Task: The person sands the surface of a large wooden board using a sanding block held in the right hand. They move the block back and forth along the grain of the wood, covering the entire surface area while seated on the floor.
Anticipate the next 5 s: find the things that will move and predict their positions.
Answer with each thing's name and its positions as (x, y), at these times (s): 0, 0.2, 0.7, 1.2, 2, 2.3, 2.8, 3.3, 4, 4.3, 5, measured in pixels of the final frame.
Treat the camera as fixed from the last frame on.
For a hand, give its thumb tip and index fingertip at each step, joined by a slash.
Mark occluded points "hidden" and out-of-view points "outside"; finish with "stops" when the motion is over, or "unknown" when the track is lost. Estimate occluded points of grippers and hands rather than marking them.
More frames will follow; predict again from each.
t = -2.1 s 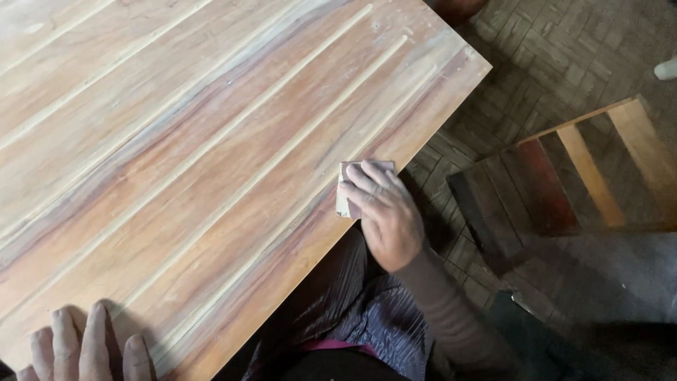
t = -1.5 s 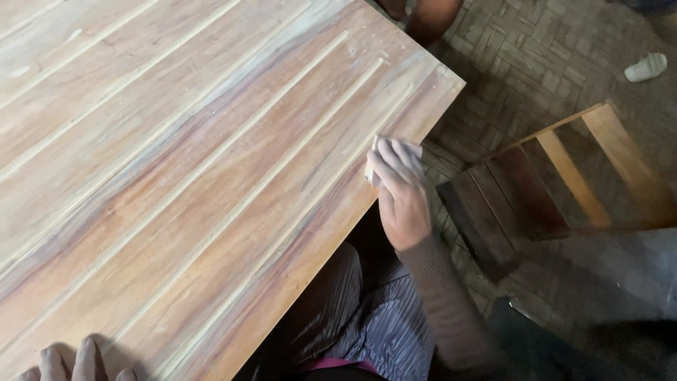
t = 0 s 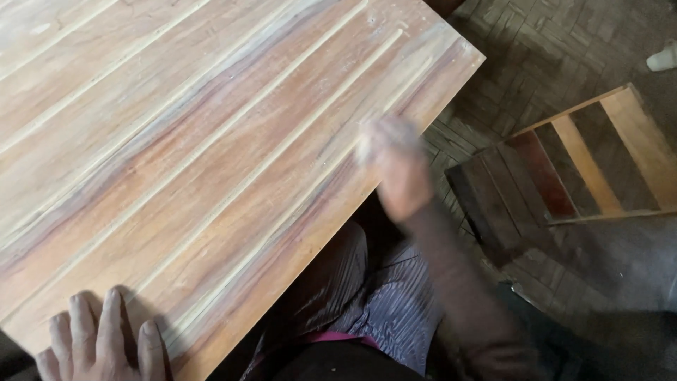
sanding block with sandpaper: (383, 143) (433, 100) (415, 129) (317, 255) (333, 225) (318, 193) (267, 245) (232, 332) (244, 323) (320, 238) (274, 251)
left hand: (151, 319)/(117, 290) (153, 322)/(114, 290) (153, 322)/(119, 289) (153, 323)/(117, 291) (168, 322)/(134, 287) (257, 311)/(195, 255) (279, 247)/(261, 262) (239, 371)/(248, 341) (267, 342)/(267, 315) (342, 255)/(344, 232) (292, 268)/(300, 241)
right hand: (371, 149)/(364, 127) (434, 110)/(418, 80) (427, 144)/(397, 117) (302, 267)/(300, 264) (321, 230)/(311, 235) (317, 198)/(314, 194) (317, 208)/(312, 177) (380, 101)/(376, 93) (380, 105)/(373, 105) (380, 106)/(376, 111) (365, 105)/(367, 103)

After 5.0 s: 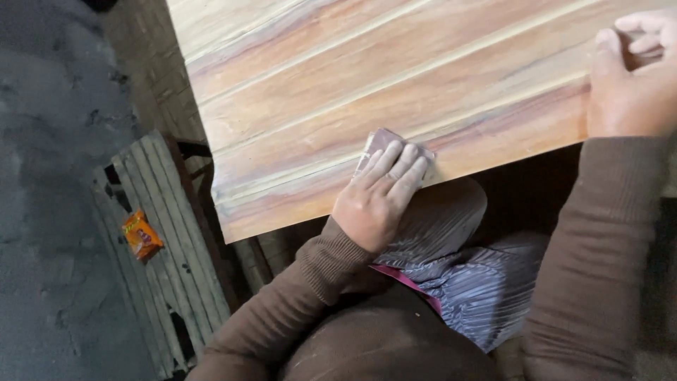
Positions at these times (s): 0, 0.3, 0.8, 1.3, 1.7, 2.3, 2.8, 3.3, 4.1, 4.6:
sanding block with sandpaper: (395, 157) (242, 219) (404, 130) (296, 157) (403, 107) (488, 49) (359, 118) (442, 85) (484, 70) (242, 111)
left hand: (402, 183)/(425, 161) (256, 224)/(257, 210) (413, 166)/(438, 151) (311, 170)/(319, 150) (411, 130)/(423, 115) (489, 72)/(490, 78) (367, 136)/(388, 125) (453, 108)/(457, 105) (493, 99)/(483, 104) (253, 121)/(264, 110)
right hand: (613, 35)/(620, 31) (620, 38)/(622, 37) (618, 36)/(625, 32) (620, 40)/(618, 33) (628, 47)/(618, 35) (618, 46)/(612, 39) (613, 44)/(608, 30) (600, 48)/(608, 45) (609, 44)/outside (599, 51)/(607, 3)

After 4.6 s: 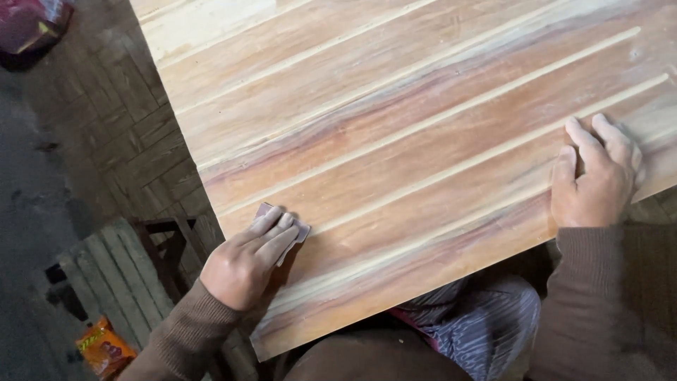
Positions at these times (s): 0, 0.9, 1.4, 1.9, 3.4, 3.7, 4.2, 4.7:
sanding block with sandpaper: (282, 226) (238, 258) (336, 183) (327, 194) (240, 180) (382, 109) (300, 152) (461, 79)
left hand: (293, 234)/(306, 223) (246, 272)/(253, 256) (347, 198)/(356, 190) (344, 207)/(348, 201) (251, 189)/(263, 174) (394, 127)/(400, 120) (312, 166)/(329, 148) (470, 97)/(473, 88)

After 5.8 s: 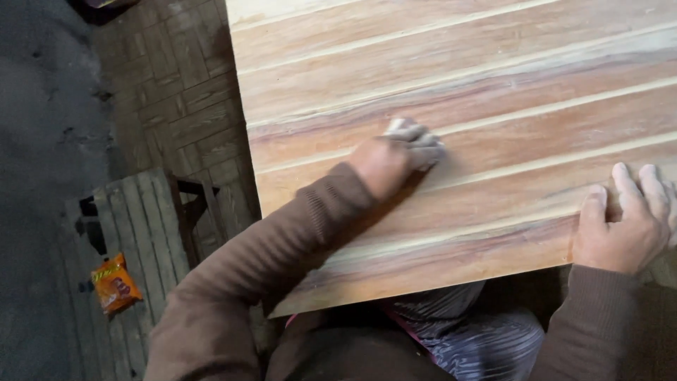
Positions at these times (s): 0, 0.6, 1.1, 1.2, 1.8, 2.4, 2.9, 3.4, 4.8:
sanding block with sandpaper: (415, 143) (287, 138) (321, 181) (316, 180) (645, 111) (539, 151) (559, 168) (388, 113) (380, 82)
left hand: (430, 155)/(431, 159) (294, 150)/(313, 152) (335, 198)/(354, 193) (318, 193)/(342, 184) (633, 124)/(622, 122) (549, 157)/(553, 146) (556, 182)/(560, 178) (399, 122)/(411, 118) (401, 92)/(408, 95)
right hand: (602, 193)/(622, 169) (601, 192)/(621, 168) (602, 195)/(623, 172) (602, 196)/(621, 173) (623, 201)/(649, 170) (622, 196)/(651, 169) (671, 203)/outside (637, 198)/outside (614, 202)/(666, 177)

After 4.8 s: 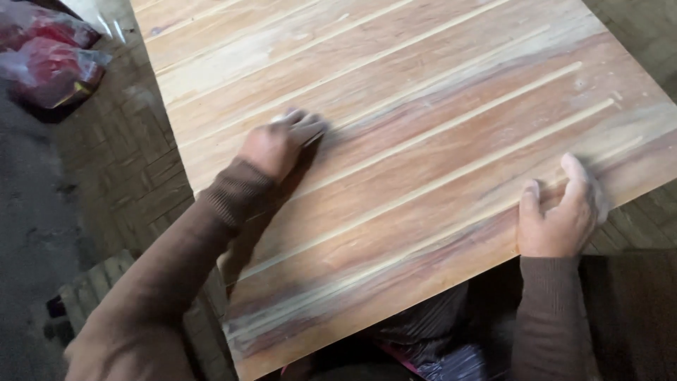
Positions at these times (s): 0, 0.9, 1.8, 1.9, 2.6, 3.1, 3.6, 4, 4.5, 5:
sanding block with sandpaper: (300, 128) (504, 125) (625, 95) (629, 79) (623, 87) (553, 105) (625, 38) (493, 42) (520, 47) (423, 34)
left hand: (320, 134)/(329, 134) (511, 138)/(529, 135) (629, 109)/(640, 105) (619, 90)/(615, 96) (657, 104)/(654, 92) (579, 123)/(580, 109) (650, 47)/(649, 39) (515, 51)/(520, 48) (548, 56)/(544, 38) (431, 51)/(449, 25)
right hand: (537, 190)/(570, 160) (608, 148)/(647, 117) (661, 155)/outside (662, 151)/outside (650, 137)/(675, 104) (668, 128)/outside outside (676, 122)/outside (669, 57)/(675, 42) (637, 59)/(635, 38)

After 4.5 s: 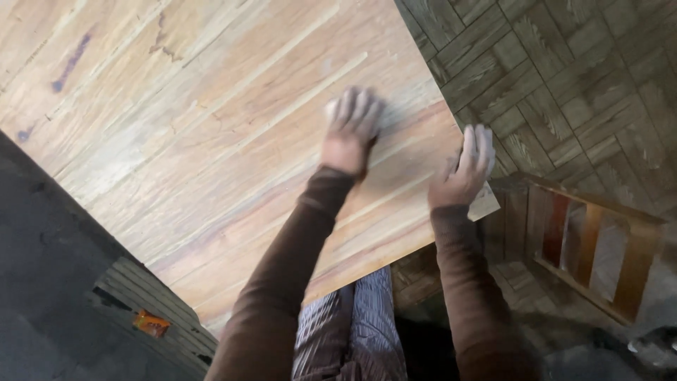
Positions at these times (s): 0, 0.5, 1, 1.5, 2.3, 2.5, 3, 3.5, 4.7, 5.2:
sanding block with sandpaper: (354, 112) (254, 137) (391, 25) (188, 152) (166, 179) (245, 103) (129, 205) (218, 142) (235, 175) (203, 205)
left hand: (378, 124)/(377, 99) (267, 146)/(277, 119) (385, 47)/(404, 1) (207, 162)/(190, 137) (183, 190)/(161, 172) (260, 127)/(245, 90) (148, 214)/(129, 195) (222, 157)/(211, 135) (253, 182)/(240, 160) (223, 206)/(213, 190)
right hand: (456, 149)/(471, 125) (454, 120)/(459, 93) (454, 117)/(452, 106) (456, 115)/(455, 107) (452, 122)/(457, 106) (453, 120)/(457, 106) (452, 118)/(456, 109) (462, 116)/(466, 108) (454, 119)/(458, 110) (452, 118)/(456, 109)

